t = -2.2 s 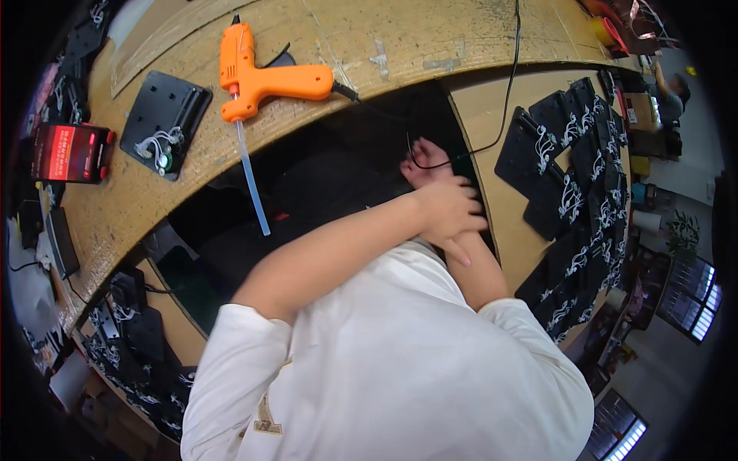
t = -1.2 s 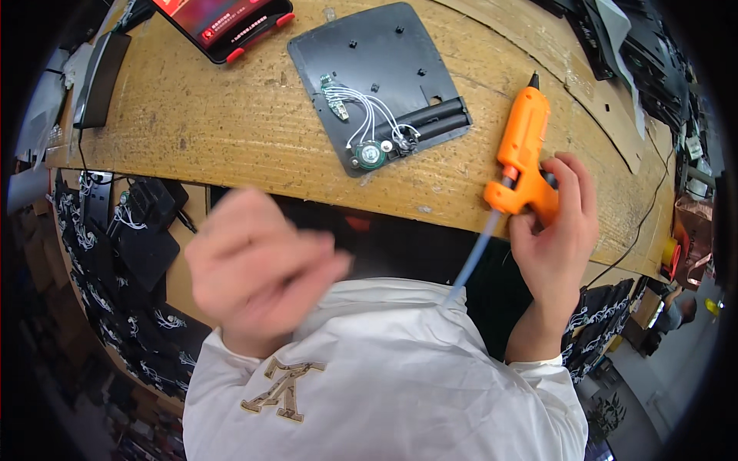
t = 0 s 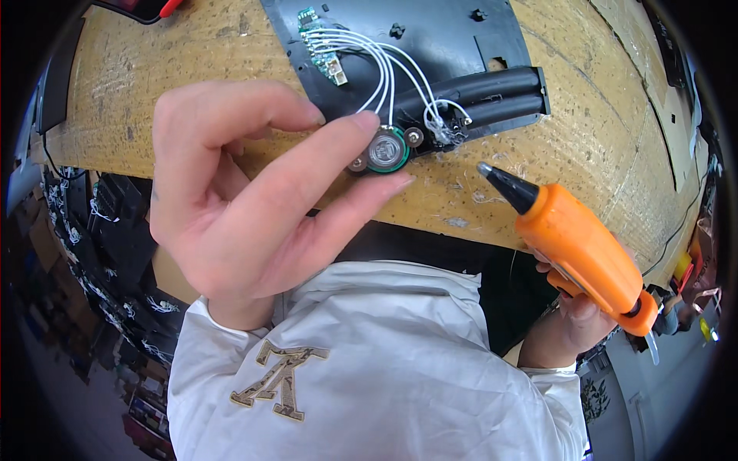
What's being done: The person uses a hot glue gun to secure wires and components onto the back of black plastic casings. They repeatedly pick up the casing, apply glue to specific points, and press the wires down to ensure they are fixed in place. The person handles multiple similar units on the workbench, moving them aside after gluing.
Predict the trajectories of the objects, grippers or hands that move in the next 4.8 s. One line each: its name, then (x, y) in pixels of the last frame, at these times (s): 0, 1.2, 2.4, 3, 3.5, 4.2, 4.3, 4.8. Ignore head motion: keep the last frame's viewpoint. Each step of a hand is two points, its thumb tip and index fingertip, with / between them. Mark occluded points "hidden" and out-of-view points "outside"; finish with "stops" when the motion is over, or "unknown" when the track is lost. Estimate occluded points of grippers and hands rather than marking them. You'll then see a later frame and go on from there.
orange hot glue gun: (582, 254) (558, 256) (538, 268) (546, 263) (548, 264) (551, 260) stops
black plastic casing with wires: (409, 58) (437, 64) hidden hidden hidden hidden hidden (416, 60)
right hand: (565, 313)/(562, 242) (518, 320)/(552, 247) (492, 279)/(527, 253) (495, 280)/(528, 254) (495, 286)/(528, 259) (501, 280)/(532, 255) (501, 278)/(533, 255) (506, 276)/(534, 253)

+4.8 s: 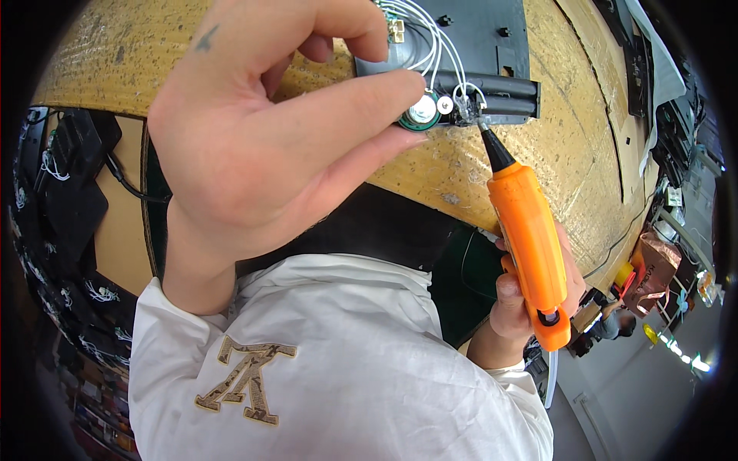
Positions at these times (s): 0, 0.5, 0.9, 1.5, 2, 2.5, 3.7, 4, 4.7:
orange hot glue gun: (529, 240) (535, 225) (641, 228) (630, 143) stops
black plastic casing with wires: (455, 48) (456, 47) (432, 9) (460, 5) hidden (472, 424) hidden hidden hidden
left hand: (384, 137)/(417, 78) (384, 137)/(418, 81) (380, 131)/(410, 81) (336, 68)/(347, 41) (249, 21)/(257, 5) outside (487, 273)/(513, 251) (475, 129)/(471, 122) unknown
right hand: (483, 259)/(510, 238) (483, 252)/(519, 226) (598, 225)/(617, 213) (560, 28)/(557, 32) (705, 298)/(698, 294) (460, 428)/(457, 426) (553, 310)/(569, 290) unknown

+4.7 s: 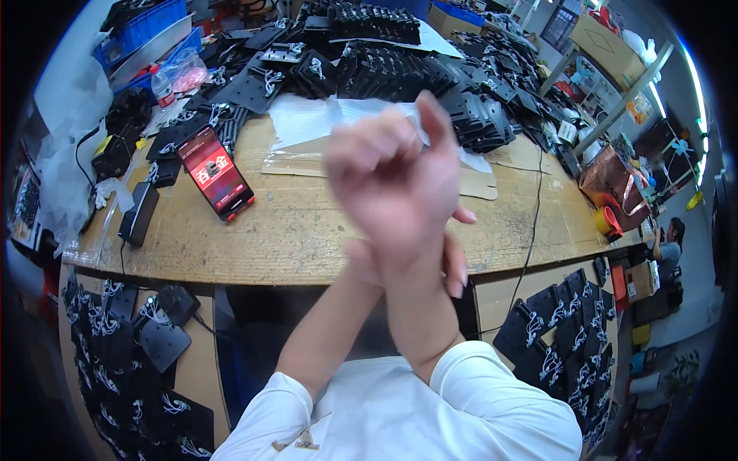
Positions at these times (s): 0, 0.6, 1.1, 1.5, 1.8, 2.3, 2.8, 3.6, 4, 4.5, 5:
orange hot glue gun: (411, 189) (411, 189) (411, 189) (411, 189) (415, 195) (415, 188) (382, 209) (351, 235) (350, 232) (356, 235) (355, 235)
black plastic casing with wires: (447, 125) (448, 129) (385, 151) (296, 212) (302, 208) (281, 215) (276, 215) (285, 211) (282, 213) stops
left hand: (408, 227)/(485, 212) (312, 243)/(313, 236) (298, 238)/(296, 204) (288, 234)/(285, 221) (306, 233)/(305, 226) (284, 237)/(283, 234) (285, 235)/(270, 218) (286, 229)/(275, 217) (285, 228)/(275, 221) stops
right hand: (454, 100)/(449, 151) (443, 136)/(447, 122) (431, 129)/(422, 145) (421, 219)/(427, 194) (444, 217)/(435, 189) (415, 209)/(412, 197) (401, 219)/(385, 231) (366, 273)/(361, 242) (359, 270)/(363, 241) (362, 271)/(373, 245) (362, 260)/(376, 244)

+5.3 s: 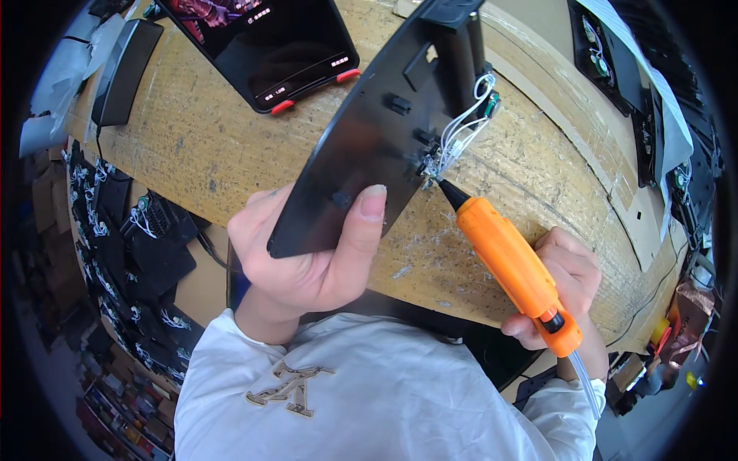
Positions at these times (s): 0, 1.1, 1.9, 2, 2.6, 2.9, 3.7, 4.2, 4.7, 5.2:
orange hot glue gun: (511, 265) (528, 248) (529, 251) (530, 251) (528, 249) (528, 247) (532, 248) (544, 248) (605, 226) (613, 199)
black plastic casing with wires: (378, 133) (392, 162) stops
left hand: (377, 185)/(364, 175) (333, 208)/(314, 221) (397, 189)/(406, 184) (399, 190)/(407, 186) (394, 185)/(402, 186) (394, 189)/(404, 188) (363, 192)/(360, 181) (337, 231)/(328, 208) (296, 182)/(316, 166) (299, 182)/(313, 177)
right hand: (482, 328)/(524, 282) (521, 306)/(523, 265) (523, 318)/(522, 269) (523, 318)/(522, 268) (522, 317)/(520, 267) (522, 314)/(523, 268) (530, 317)/(540, 278) (550, 314)/(525, 264) (602, 272)/(591, 238) (601, 215)/(612, 184)

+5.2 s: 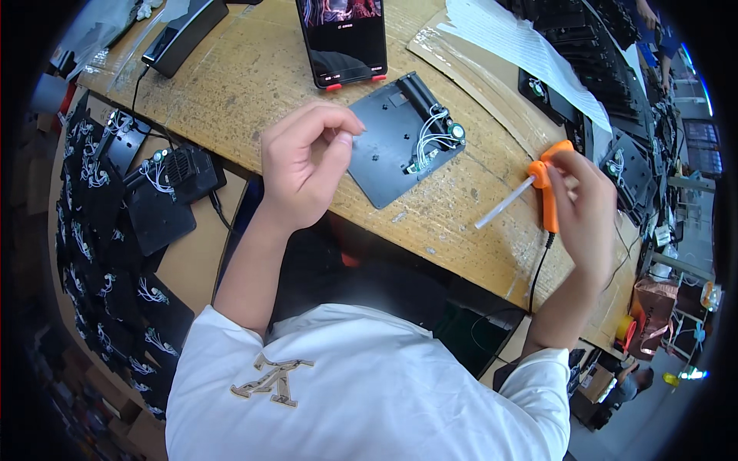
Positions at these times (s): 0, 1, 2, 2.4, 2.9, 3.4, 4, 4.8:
black plastic casing with wires: (398, 138) (399, 131) (418, 149) (426, 131) (423, 131) (424, 125) (424, 130) (433, 132)
left hand: (340, 133)/(352, 131) (344, 197)/(317, 189) (364, 177)/(358, 157) (390, 175)/(399, 168) (399, 187)/(405, 176) (400, 182)/(407, 169) (404, 173)/(406, 167) (395, 180)/(405, 161)
right hand: (542, 182)/(547, 161) (460, 168)/(471, 146) (475, 173)/(489, 150) (479, 174)/(501, 143) (478, 189)/(507, 156) (480, 191)/(512, 160) (477, 188)/(510, 171) (477, 190)/(509, 174)

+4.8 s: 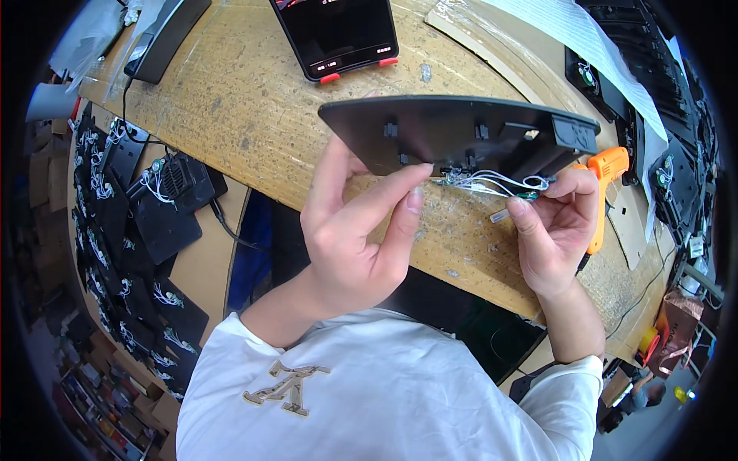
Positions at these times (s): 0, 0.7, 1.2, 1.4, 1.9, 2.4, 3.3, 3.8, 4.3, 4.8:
black plastic casing with wires: (459, 136) (463, 134) (463, 132) (463, 132) (463, 133) (461, 137) (457, 136) (458, 133) (460, 129) (452, 120)
left hand: (410, 194)/(422, 172) (410, 187)/(424, 166) (419, 190)/(433, 168) (420, 188)/(435, 166) (420, 185)/(436, 171) (429, 196)/(435, 177) (430, 188)/(433, 178) (423, 188)/(428, 179) (418, 188)/(424, 177) (417, 190)/(419, 180)

